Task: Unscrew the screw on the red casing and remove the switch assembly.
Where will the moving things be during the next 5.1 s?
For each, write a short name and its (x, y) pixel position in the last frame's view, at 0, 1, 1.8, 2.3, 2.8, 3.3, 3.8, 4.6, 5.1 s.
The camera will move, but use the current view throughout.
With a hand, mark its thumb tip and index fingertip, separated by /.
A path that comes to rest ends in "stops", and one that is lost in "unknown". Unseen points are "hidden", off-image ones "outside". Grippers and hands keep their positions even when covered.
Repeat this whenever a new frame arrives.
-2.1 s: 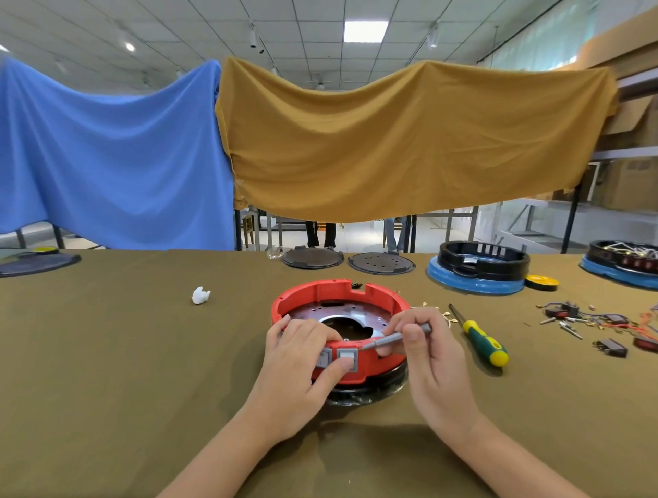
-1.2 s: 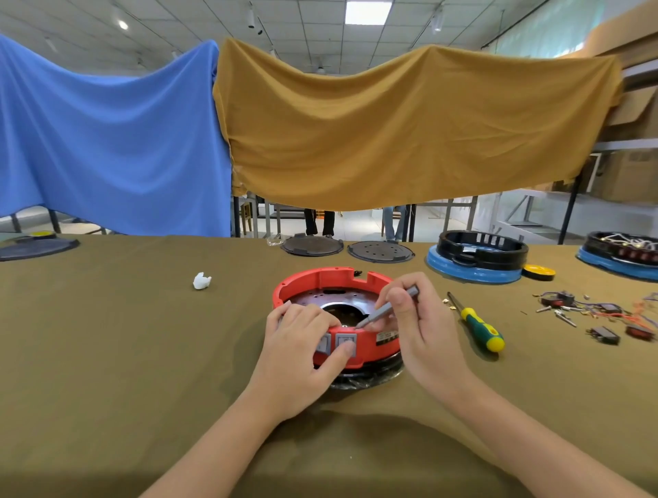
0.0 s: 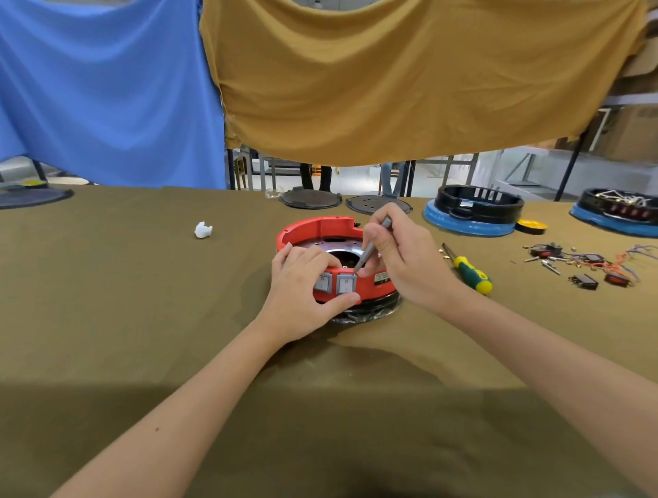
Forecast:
gray pry tool: (372, 245) (364, 236) (359, 236) (361, 238) (361, 243) (362, 238) (340, 244) (336, 252) (325, 246)
right hand: (365, 225)/(368, 236) (352, 210)/(359, 230) (343, 209)/(352, 226) (348, 210)/(357, 229) (350, 217)/(355, 234) (351, 209)/(355, 231) (327, 219)/(336, 233) (317, 228)/(327, 242) (301, 219)/(317, 237)

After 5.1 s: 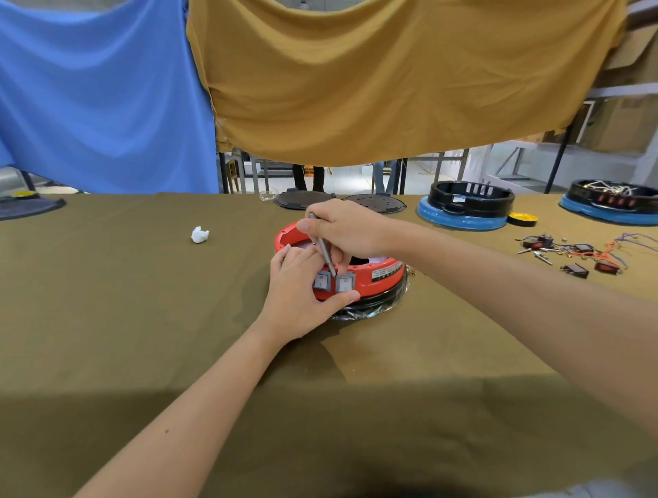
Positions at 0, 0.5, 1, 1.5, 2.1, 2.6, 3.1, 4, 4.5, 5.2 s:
gray pry tool: (323, 245) (329, 254) (371, 232) (369, 246) (367, 258) (379, 272) (371, 291) (364, 294) (363, 289) (364, 288)
left hand: (358, 286)/(340, 261) (360, 286)/(340, 266) (358, 288)/(335, 270) (358, 286)/(336, 270) (357, 286)/(336, 270) (343, 274)/(336, 269) (326, 254)/(324, 270) stops
right hand: (299, 220)/(315, 237) (309, 226)/(327, 245) (365, 201)/(368, 224) (364, 222)/(363, 241) (362, 238)/(362, 253) (382, 255)/(375, 264) (374, 290)/(369, 287) (367, 294)/(361, 285) (365, 287)/(363, 282) (370, 286)/(371, 280)

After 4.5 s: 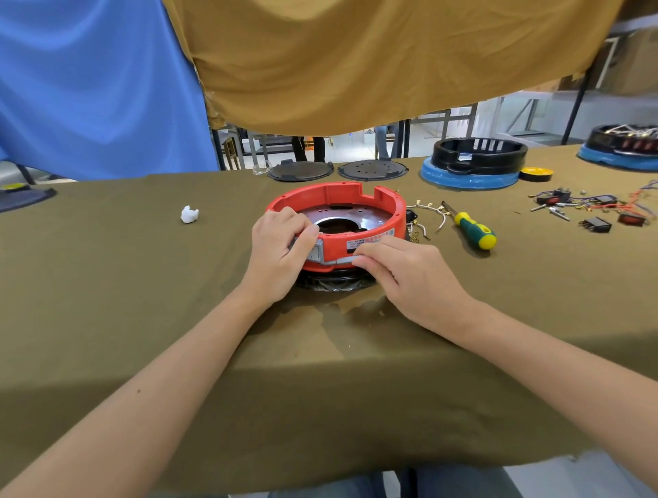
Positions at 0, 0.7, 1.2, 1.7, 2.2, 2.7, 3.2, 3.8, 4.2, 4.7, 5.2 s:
gray pry tool: (358, 259) (359, 258) (362, 256) (351, 238) (361, 259) (359, 260) (347, 262) (346, 258) (344, 263) (357, 240) (371, 217)
right hand: (360, 257)/(358, 251) (364, 255)/(366, 249) (363, 254)/(366, 248) (349, 226)/(370, 219) (362, 257)/(388, 264) (357, 261)/(385, 270) (344, 264)/(373, 278) (343, 253)/(369, 271) (342, 257)/(362, 276) (326, 272)/(353, 290) (360, 225)/(374, 260)

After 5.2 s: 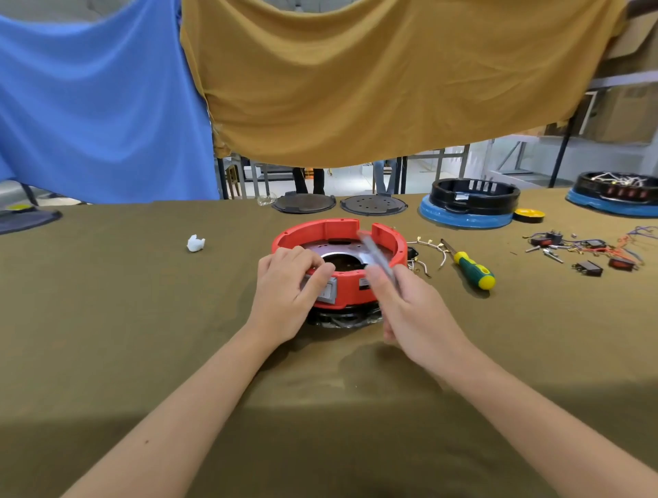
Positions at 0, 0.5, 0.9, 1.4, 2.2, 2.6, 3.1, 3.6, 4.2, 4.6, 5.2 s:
red round casing: (339, 265) (329, 262) (328, 261) (325, 259) (332, 262) stops
gray pry tool: (378, 258) (359, 252) (412, 250) (459, 228) (377, 228) (368, 245) (361, 245) (340, 238) (341, 237) (342, 240) (349, 222)
gray square switch: (328, 290) (347, 285) (365, 281) (427, 266) stops
left hand: (325, 259)/(324, 278) (321, 275)/(334, 266) (322, 275)/(333, 262) (334, 272)/(330, 266) (323, 277)/(321, 265) (332, 282)/(323, 267) stops
right hand: (367, 266)/(380, 299) (329, 288)/(357, 282) (360, 279)/(383, 273) (426, 256)/(441, 254) (387, 215)/(368, 226) (374, 226)/(362, 240) (357, 227)/(356, 246) (331, 206)/(339, 237) (331, 205)/(335, 236) (333, 204)/(339, 239) (337, 214)/(338, 247)

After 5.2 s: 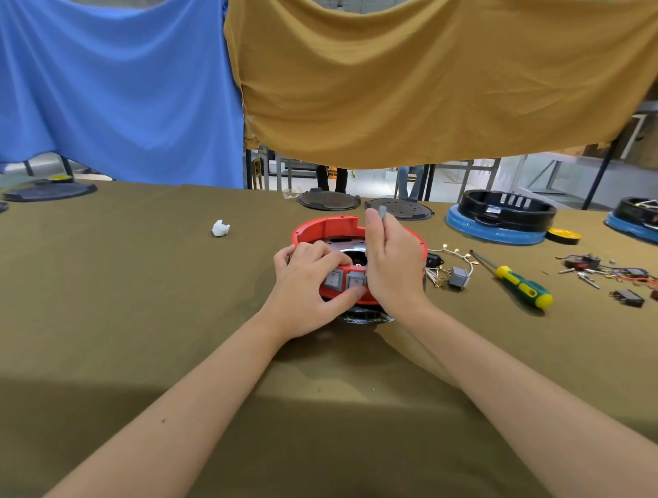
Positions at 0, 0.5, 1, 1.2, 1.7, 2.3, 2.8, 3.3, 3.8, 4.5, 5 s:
gray pry tool: (381, 221) (363, 236) (340, 240) (344, 241) (340, 241) (353, 237) (376, 247) (369, 242) (355, 241) (348, 236) (375, 250)
right hand: (369, 211)/(367, 245) (361, 209)/(356, 236) (325, 212)/(340, 239) (328, 219)/(342, 241) (322, 214)/(340, 243) (343, 206)/(348, 239) (362, 228)/(369, 244) (354, 219)/(362, 246) (343, 223)/(347, 241) (336, 209)/(346, 239) (367, 228)/(368, 250)

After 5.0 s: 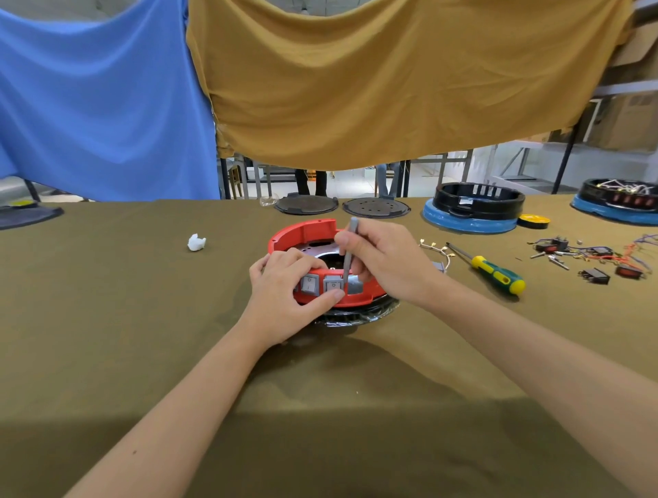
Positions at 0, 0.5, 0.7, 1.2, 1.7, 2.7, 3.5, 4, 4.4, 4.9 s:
gray pry tool: (350, 253) (357, 250) (360, 249) (332, 237) (311, 246) (376, 293) (374, 294) (367, 281) (361, 278) (360, 282)
left hand: (339, 288)/(327, 270) (337, 286)/(324, 267) (337, 287)/(324, 268) (336, 285)/(324, 271) (337, 286)/(327, 267) (323, 276)/(333, 264) (324, 275)/(339, 249) (321, 273)/(337, 252) stops
right hand: (340, 232)/(343, 253) (353, 231)/(350, 252) (358, 228)/(351, 252) (325, 216)/(328, 238) (290, 224)/(317, 249) (367, 291)/(361, 292) (361, 291)/(358, 290) (358, 278)/(377, 275) (355, 273)/(363, 262) (349, 283)/(365, 263)

